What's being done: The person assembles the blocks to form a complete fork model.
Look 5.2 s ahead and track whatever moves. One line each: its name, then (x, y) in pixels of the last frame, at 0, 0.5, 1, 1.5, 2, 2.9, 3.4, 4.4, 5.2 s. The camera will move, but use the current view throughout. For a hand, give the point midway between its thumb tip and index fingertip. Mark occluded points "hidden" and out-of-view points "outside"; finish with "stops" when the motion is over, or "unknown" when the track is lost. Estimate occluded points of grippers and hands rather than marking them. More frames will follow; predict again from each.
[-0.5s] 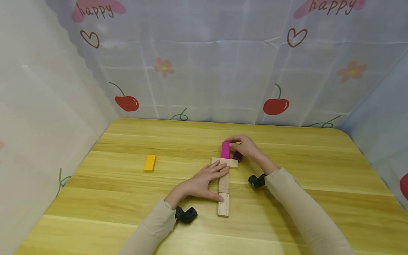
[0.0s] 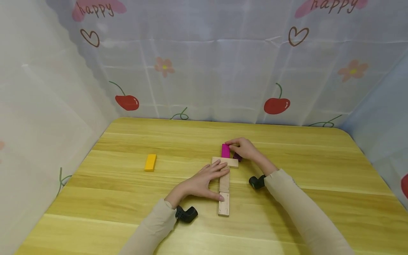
yellow block: (150, 162) (150, 162) (150, 162) (150, 162) (150, 162) (151, 163) (154, 159) (209, 147) (212, 149)
left hand: (228, 184) (228, 184) (228, 184) (228, 180) (171, 159) (153, 163) (157, 159) (211, 147) (213, 148)
right hand: (229, 145) (233, 149) (231, 181) (225, 193) (226, 194) unknown

